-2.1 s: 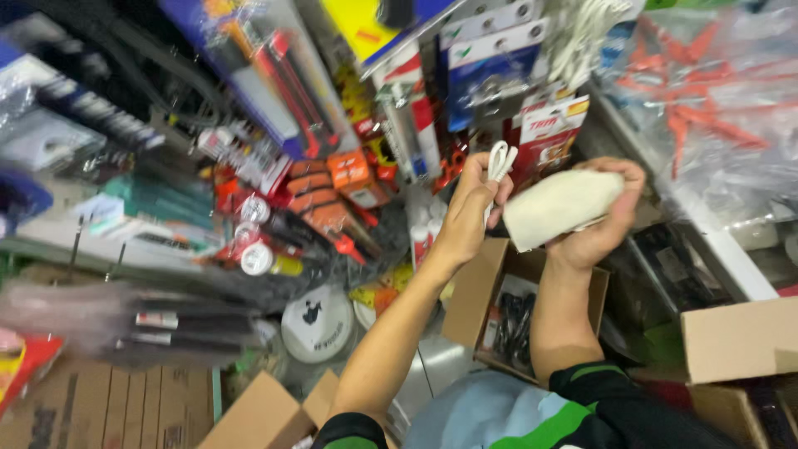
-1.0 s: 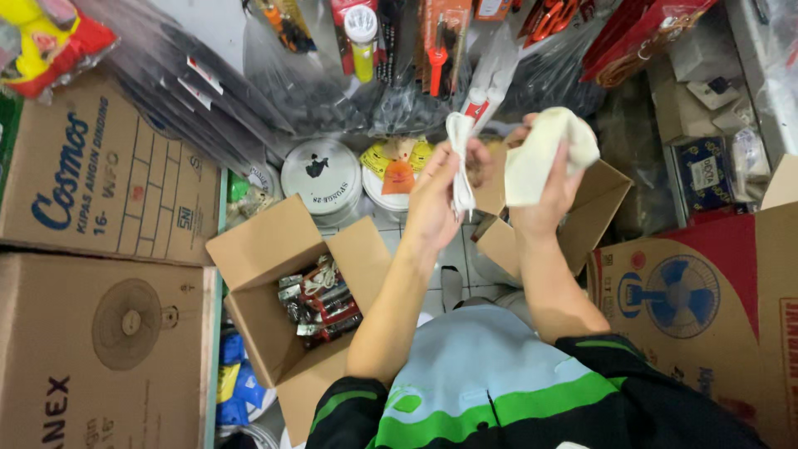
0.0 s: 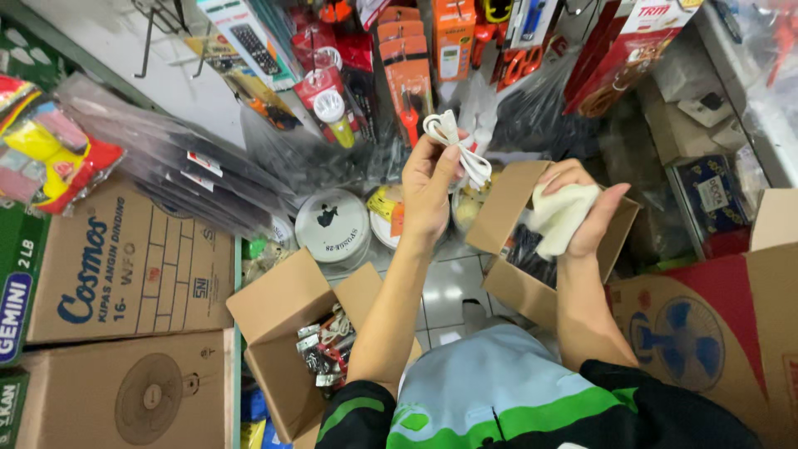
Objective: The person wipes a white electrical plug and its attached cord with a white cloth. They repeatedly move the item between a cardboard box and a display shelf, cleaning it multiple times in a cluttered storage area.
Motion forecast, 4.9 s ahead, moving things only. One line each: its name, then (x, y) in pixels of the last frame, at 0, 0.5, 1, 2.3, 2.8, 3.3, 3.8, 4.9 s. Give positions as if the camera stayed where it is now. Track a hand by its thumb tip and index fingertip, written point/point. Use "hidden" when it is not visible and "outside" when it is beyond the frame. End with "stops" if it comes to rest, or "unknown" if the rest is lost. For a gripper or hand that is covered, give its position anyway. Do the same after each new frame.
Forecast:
white cloth: (562, 215) (535, 170) outside outside outside outside (419, 179) (362, 344)
bundled white power cord: (456, 146) (536, 94) outside outside outside outside hidden hidden
left hand: (454, 149)/(461, 135) (558, 66)/(564, 45) outside outside outside outside (419, 195)/(400, 171) (364, 358)/(354, 341)
right hand: (620, 189)/(552, 197) (540, 119)/(539, 115) outside outside outside outside (421, 193)/(415, 173) (352, 341)/(348, 333)

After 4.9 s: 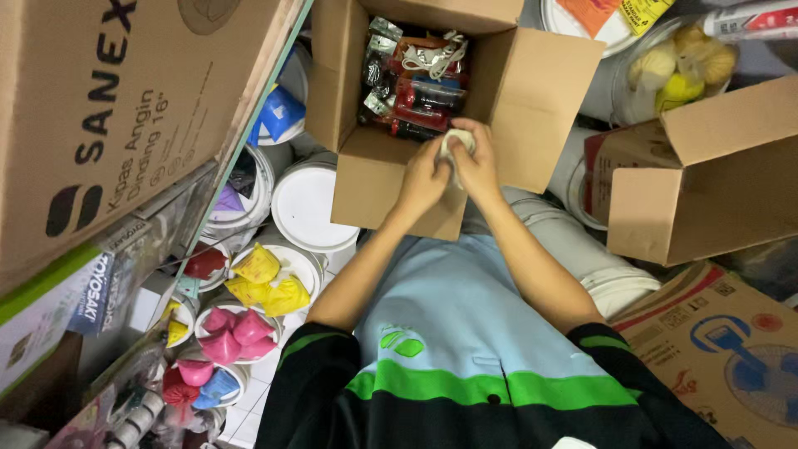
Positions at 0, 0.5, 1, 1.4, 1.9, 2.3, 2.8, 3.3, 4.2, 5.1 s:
white cloth: (456, 148) (436, 131) (422, 119) (423, 109) (423, 120) (416, 132) (444, 206) (440, 238) (425, 250) (434, 238)
bundled white power cord: hidden hidden hidden (432, 89) (435, 97) (424, 109) (445, 197) (445, 227) (434, 228) (433, 231)
bundled white power cord: hidden hidden hidden hidden hidden (421, 40) (426, 153) (435, 229) (425, 235) (425, 228)
bundled white power cord: hidden hidden hidden hidden hidden (436, 39) (468, 157) (462, 243) (436, 240) (432, 241)
left hand: (443, 161)/(446, 135) (414, 88)/(401, 61) (414, 86)/(413, 72) (407, 77)/(407, 69) (412, 77)/(414, 75) (401, 73)/(404, 63) (419, 171)/(414, 168) (422, 211)/(415, 207) (425, 205)/(403, 199) (421, 204)/(403, 193)
right hand: (453, 138)/(454, 123) (418, 87)/(445, 45) (415, 77)/(432, 51) (433, 91)/(440, 73) (436, 107)/(445, 90) (423, 129)/(431, 99) (449, 217)/(450, 185) (439, 246)/(441, 212) (422, 255)/(416, 231) (428, 242)/(432, 207)

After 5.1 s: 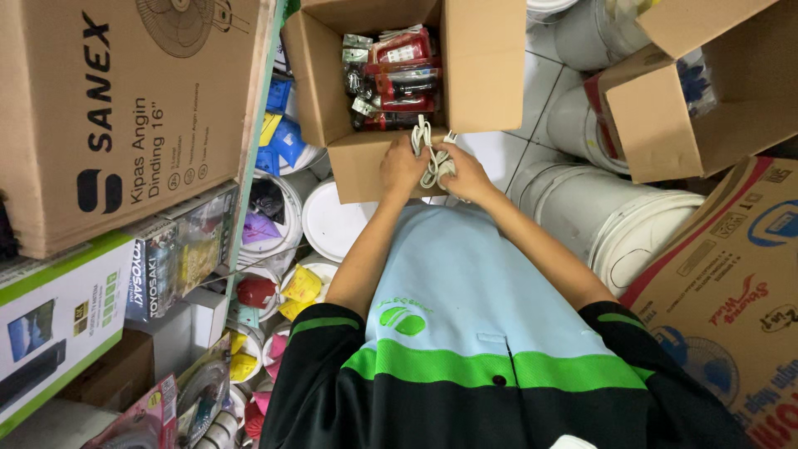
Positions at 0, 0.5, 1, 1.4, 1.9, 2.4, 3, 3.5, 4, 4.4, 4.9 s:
white cloth: (444, 170) (450, 174) (491, 180) (485, 169) (491, 150) (500, 155) (526, 145) (515, 145) (507, 134) (492, 148) (515, 163)
bundled white power cord: (441, 163) (444, 172) (481, 169) (481, 146) (476, 151) (473, 135) (505, 141) (488, 142) (476, 170) (468, 106) (497, 115)
left hand: (427, 147)/(409, 144) (432, 143)/(409, 140) (429, 143)/(402, 140) (480, 140)/(481, 135) (482, 169)/(479, 184) (471, 137)/(474, 138) (485, 142)/(487, 145) (489, 150)/(491, 150) (482, 143)/(495, 154) (465, 122)/(487, 109) (501, 138)/(516, 129)
right hand: (440, 175)/(435, 140) (450, 175)/(442, 152) (489, 168)/(485, 143) (479, 162)/(473, 128) (495, 148)/(491, 131) (502, 144)/(494, 125) (547, 113)/(525, 114) (510, 126)/(506, 121) (499, 140)/(516, 108) (506, 140)/(519, 103) (528, 146)/(519, 127)

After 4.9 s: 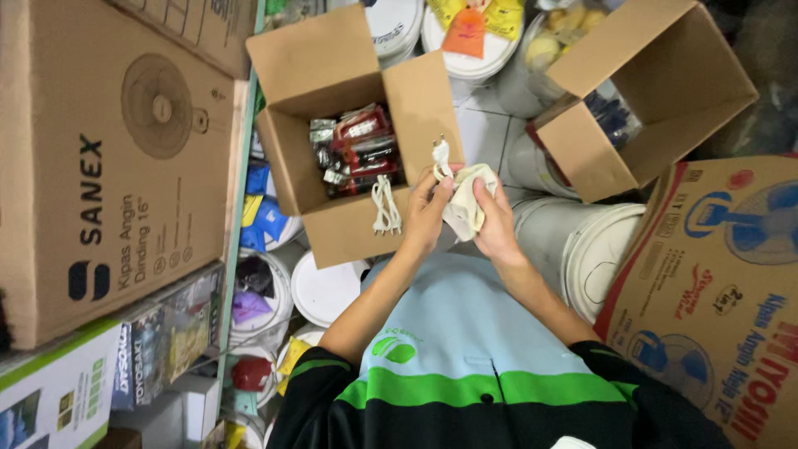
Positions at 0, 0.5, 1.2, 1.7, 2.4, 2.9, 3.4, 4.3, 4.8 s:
white cloth: (469, 200) (543, 195) (655, 170) (676, 86) outside outside outside outside outside
bundled white power cord: (443, 162) (505, 180) (574, 160) (706, 43) outside outside outside outside outside
left hand: (450, 180)/(462, 171) (514, 185)/(523, 178) (577, 164)/(597, 152) (698, 107)/(760, 18) outside outside outside outside outside
right hand: (475, 183)/(466, 170) (543, 185)/(549, 168) (690, 174)/(676, 154) (674, 75)/(662, 48) outside outside outside outside outside

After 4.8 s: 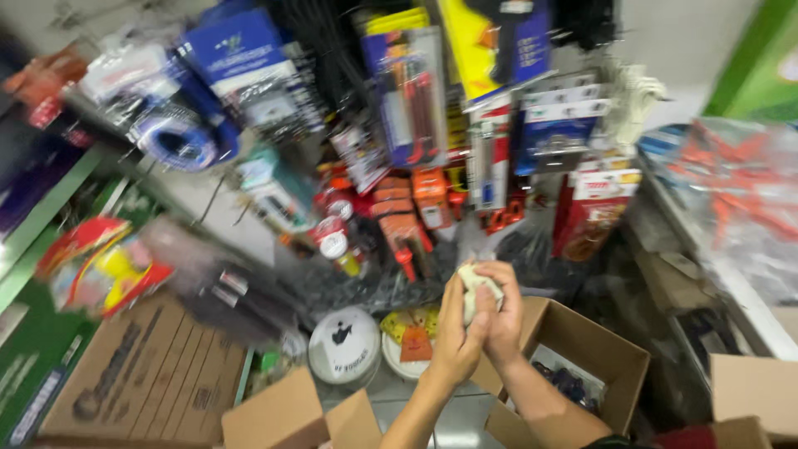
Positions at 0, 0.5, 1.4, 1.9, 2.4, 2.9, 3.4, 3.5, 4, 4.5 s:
white cloth: (479, 292) outside outside outside outside outside outside outside outside outside
left hand: (485, 311)/(469, 268) outside/(361, 447) outside outside outside outside outside outside outside outside
right hand: (483, 286)/(478, 274) outside/(361, 442) outside outside outside outside outside outside outside outside

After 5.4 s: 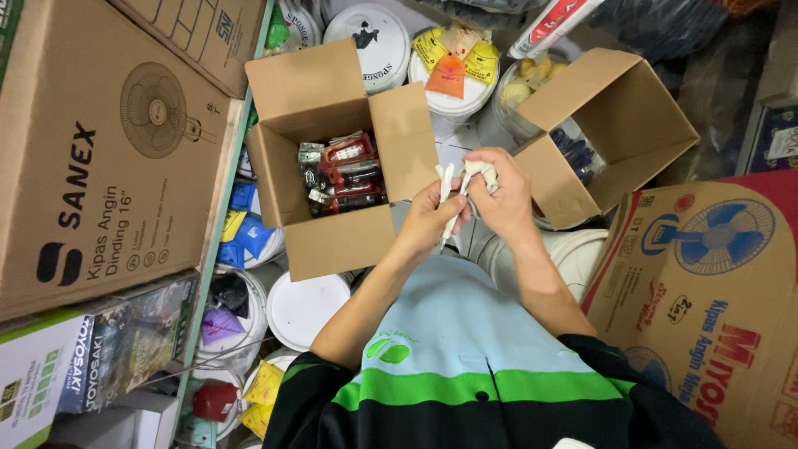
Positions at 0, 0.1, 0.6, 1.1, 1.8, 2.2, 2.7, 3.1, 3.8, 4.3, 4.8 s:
white cloth: (480, 177) (481, 178) (488, 189) (479, 202) (531, 172) (498, 188) (494, 186) (499, 197) (507, 216) (522, 238) (588, 218)
bundled white power cord: (444, 185) (443, 184) (445, 178) (430, 169) (458, 189) (464, 189) (453, 183) (442, 176) (465, 186) (506, 171) (627, 139)
bundled white power cord: (450, 215) (450, 212) (450, 214) (439, 171) (481, 175) (481, 193) (461, 207) (479, 194) (540, 121) (646, 104) outside
left hand: (462, 197)/(470, 185) (463, 197)/(470, 184) (455, 191)/(475, 188) (455, 177)/(462, 161) (477, 189)/(470, 185) (484, 204)/(490, 194) (477, 196)/(482, 189) (465, 184)/(481, 177) (485, 200)/(494, 192) (499, 182)/(534, 187) (618, 154)/(632, 147)
right hand: (479, 175)/(473, 159) (480, 176)/(473, 159) (487, 185)/(486, 166) (491, 173)/(492, 161) (542, 163)/(557, 140) (499, 163)/(492, 161) (497, 166)/(495, 155) (492, 189)/(490, 172) (514, 202)/(522, 182) (533, 214)/(536, 196) (620, 181)/(589, 168)

